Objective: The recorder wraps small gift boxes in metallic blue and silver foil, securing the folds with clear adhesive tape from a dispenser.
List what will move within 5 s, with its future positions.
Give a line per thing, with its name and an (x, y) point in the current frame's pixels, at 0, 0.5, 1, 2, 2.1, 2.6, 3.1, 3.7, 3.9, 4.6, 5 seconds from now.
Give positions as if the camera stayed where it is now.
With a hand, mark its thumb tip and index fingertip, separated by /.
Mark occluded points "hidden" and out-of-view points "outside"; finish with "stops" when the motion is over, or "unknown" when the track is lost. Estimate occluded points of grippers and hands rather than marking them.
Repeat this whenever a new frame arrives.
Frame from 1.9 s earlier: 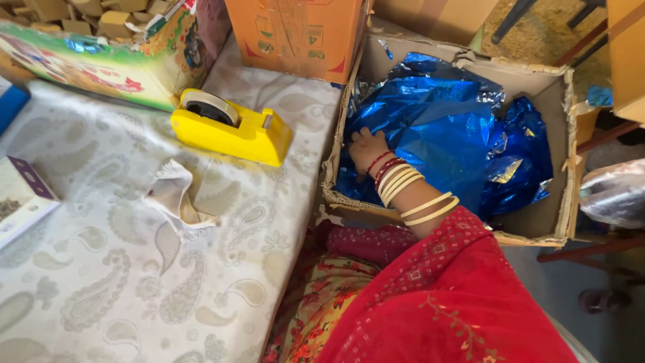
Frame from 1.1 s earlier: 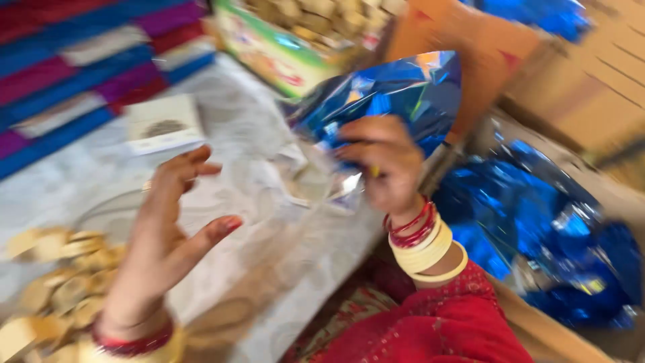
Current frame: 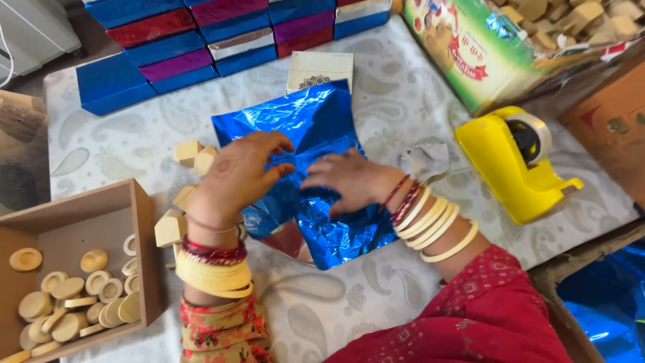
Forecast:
blue and silver foil sheet: (307, 171) (330, 159) (338, 162) (334, 157) (332, 153) (325, 144) (337, 147) (312, 115) (323, 129) (328, 121) (320, 137)
small white gift box: (321, 74) (321, 74) (326, 73) (333, 96) (330, 97) (339, 119) (338, 111) (327, 132) (333, 125) (327, 120) (316, 136)
left hand: (289, 164)/(283, 142) (327, 195)/(315, 135) (335, 161)/(319, 125) (285, 116)/(281, 104) (284, 117)/(281, 104) (301, 122)/(289, 106) (336, 188)/(288, 104) (319, 154)/(309, 129) (337, 186)/(325, 118) (303, 161)/(297, 135) (271, 135)/(269, 114)
right hand: (334, 219)/(301, 187) (378, 87)/(377, 71) (344, 72)/(363, 66) (357, 104)/(355, 73) (350, 109)/(349, 77) (370, 121)/(359, 103) (365, 118)/(357, 95) (374, 204)/(350, 157) (380, 135)/(368, 121) (362, 112)/(360, 105) (353, 140)/(353, 133)

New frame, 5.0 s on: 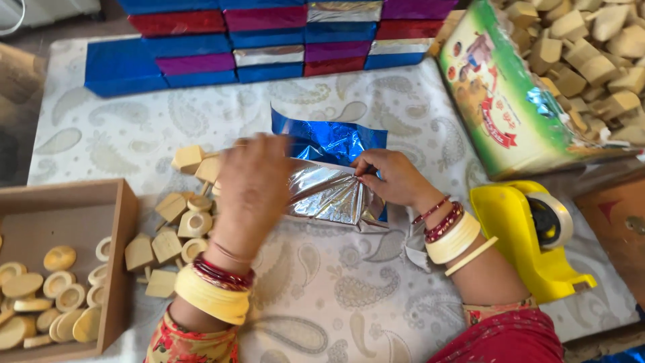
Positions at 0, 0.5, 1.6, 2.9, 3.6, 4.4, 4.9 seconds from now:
blue and silver foil sheet: (328, 173) (324, 177) (312, 193) (308, 195) (315, 195) (310, 188) (322, 183)
small white gift box: (322, 167) (326, 175) (322, 186) (309, 197) (320, 213) (306, 208) (308, 205)
left hand: (277, 165)/(280, 143) (320, 185)/(309, 166) (313, 156)/(305, 165) (317, 161)/(316, 166) (323, 162)/(316, 169) (321, 170)/(320, 167) (339, 269)/(341, 259)
right hand: (360, 181)/(361, 174) (367, 193)/(359, 164) (344, 204)/(339, 171) (341, 204)/(347, 196) (335, 200)/(321, 186) (331, 213)/(332, 205) (326, 213)/(332, 204)

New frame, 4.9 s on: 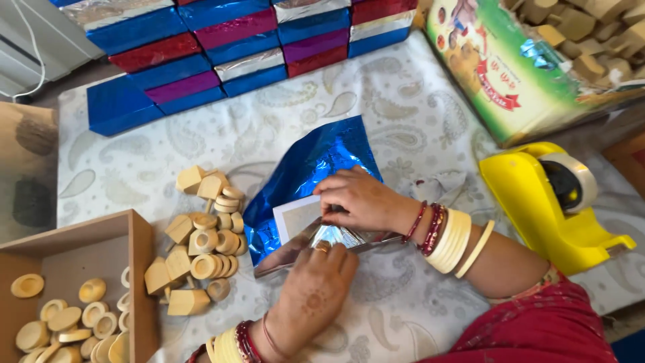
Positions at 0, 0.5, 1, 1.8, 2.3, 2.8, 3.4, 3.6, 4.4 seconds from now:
blue and silver foil sheet: (314, 192) (319, 198) (320, 202) (313, 216) (327, 213) (324, 208) (330, 205) (331, 209) (310, 211)
small white gift box: (304, 217) (314, 205) (314, 211) hidden hidden hidden hidden hidden hidden
left hand: (344, 278)/(344, 268) (328, 254)/(331, 226) (330, 263)/(331, 240) (330, 255)/(331, 239) (312, 252)/(313, 234) (316, 244)/(325, 231) (315, 247)/(327, 244) (315, 247)/(327, 246) (317, 249)/(320, 239)
right hand: (325, 221)/(330, 211) (333, 170)/(326, 155) (304, 133)/(301, 128) (344, 233)/(336, 226) (339, 259)/(335, 247) (347, 251)/(345, 246) (360, 175)/(344, 148) (366, 181)/(357, 163) (368, 221)/(360, 199)

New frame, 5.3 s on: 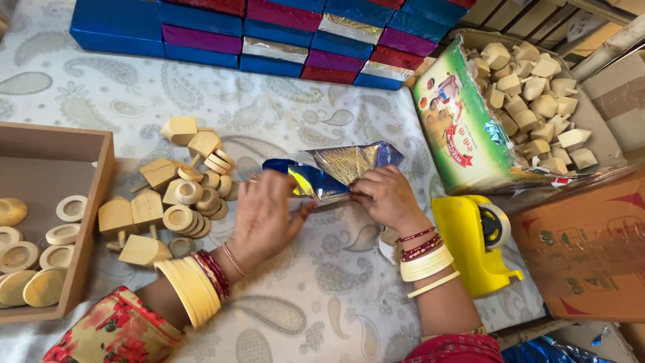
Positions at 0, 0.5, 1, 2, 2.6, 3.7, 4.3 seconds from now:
left hand: (313, 204)/(296, 184) (283, 193)/(274, 162) (339, 197)/(350, 172) (332, 206)/(335, 202) (329, 196)/(338, 184) stops
right hand: (354, 198)/(355, 191) (352, 201)/(354, 193) (353, 202)/(354, 196) (431, 220)/(442, 208) (504, 250)/(495, 253) (503, 284)/(520, 277) (497, 287)/(518, 282)

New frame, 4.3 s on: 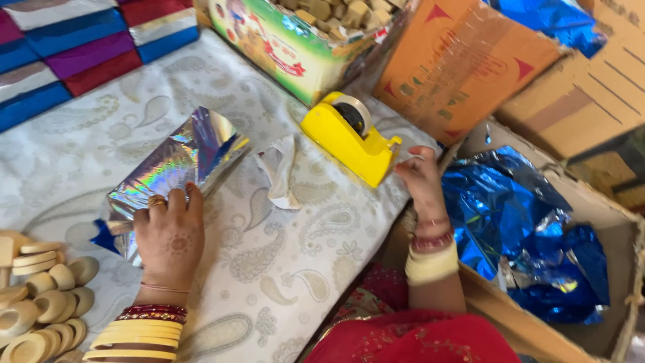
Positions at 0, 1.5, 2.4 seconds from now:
blue and silver foil sheet: (171, 179) (155, 187) (194, 191)
piece of clear tape: (406, 156) (196, 176) hidden
left hand: (188, 206)/(188, 187) (192, 214)/(191, 205) (146, 224)/(162, 202)
right hand: (399, 166)/(411, 151) (208, 169)/(191, 165) (209, 169)/(222, 154)

